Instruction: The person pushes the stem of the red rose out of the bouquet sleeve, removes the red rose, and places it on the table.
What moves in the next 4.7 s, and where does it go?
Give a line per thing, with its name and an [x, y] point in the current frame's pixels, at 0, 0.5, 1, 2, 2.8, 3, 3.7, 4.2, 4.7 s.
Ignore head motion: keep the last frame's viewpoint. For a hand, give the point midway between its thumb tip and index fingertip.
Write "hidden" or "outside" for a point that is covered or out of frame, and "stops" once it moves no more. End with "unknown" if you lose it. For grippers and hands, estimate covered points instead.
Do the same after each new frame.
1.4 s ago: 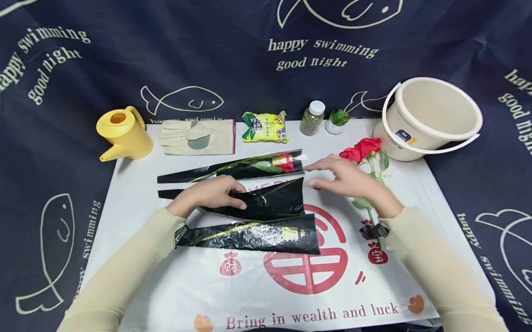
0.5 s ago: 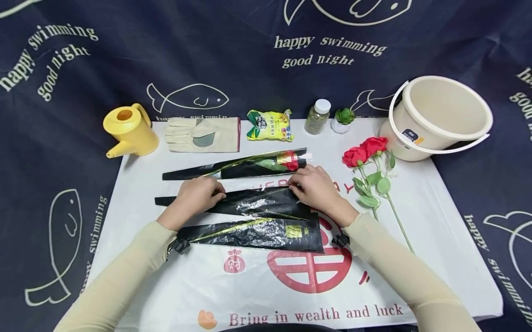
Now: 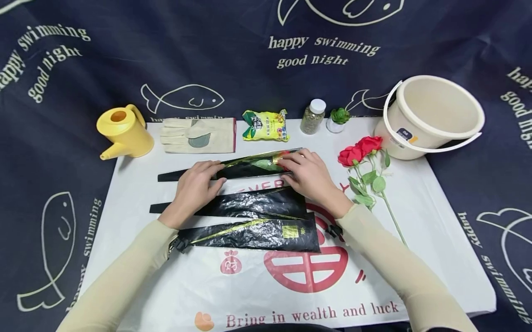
black plastic bouquet sleeve: [244, 167] [244, 167] [242, 171] [248, 176] [250, 163] [252, 163] [255, 163] [260, 169] [264, 166]
red rose with stem: [258, 164] [258, 164] [256, 165] [267, 168] [268, 154] [270, 155] [271, 156] [279, 164] [285, 160]
left hand: [229, 173] [232, 171] [227, 169] [236, 174] [233, 169] [233, 168] [235, 171] [242, 176] [245, 177]
right hand: [285, 169] [270, 164] [271, 165] [290, 169] [283, 186] [298, 165] [306, 163] [300, 163] [303, 158]

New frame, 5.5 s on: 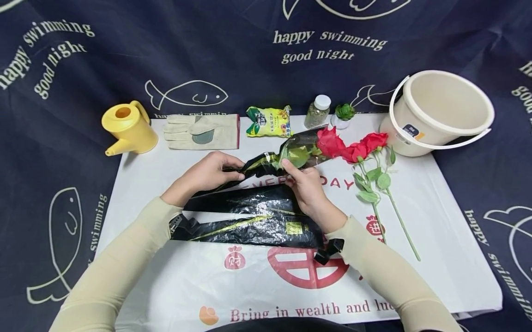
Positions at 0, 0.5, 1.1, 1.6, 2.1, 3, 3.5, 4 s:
red rose with stem: [291, 158] [296, 156] [297, 151] [303, 152] [307, 155] [322, 150] [328, 157] [339, 161]
right hand: [290, 160] [307, 153] [302, 160] [289, 159] [290, 161] [303, 155] [289, 163] [289, 162]

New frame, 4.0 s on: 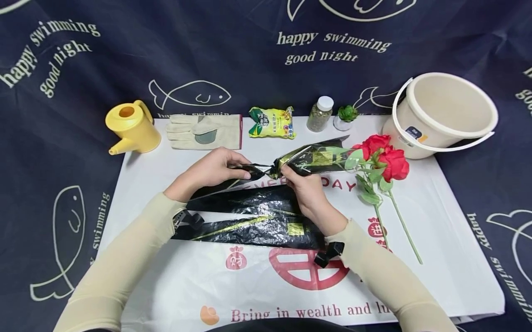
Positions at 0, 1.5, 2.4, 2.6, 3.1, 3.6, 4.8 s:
black plastic bouquet sleeve: [273, 170] [262, 156] [263, 161] [265, 161] [267, 167] [249, 177] [233, 202]
red rose with stem: [342, 162] [317, 142] [321, 153] [322, 153] [329, 156] [369, 146] [354, 201]
left hand: [256, 172] [245, 167] [246, 171] [247, 172] [248, 176] [231, 183] [221, 187]
right hand: [291, 163] [363, 143] [347, 152] [350, 152] [354, 152] [397, 132] [352, 172]

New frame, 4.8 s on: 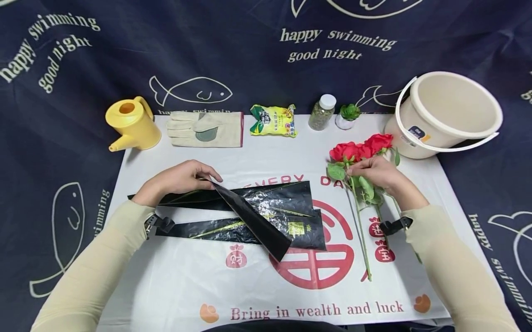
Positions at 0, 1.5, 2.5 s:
black plastic bouquet sleeve: [234, 201] [237, 204] [242, 187]
red rose with stem: [356, 201] [343, 196] [341, 185]
right hand: [354, 171] [326, 161] [293, 183]

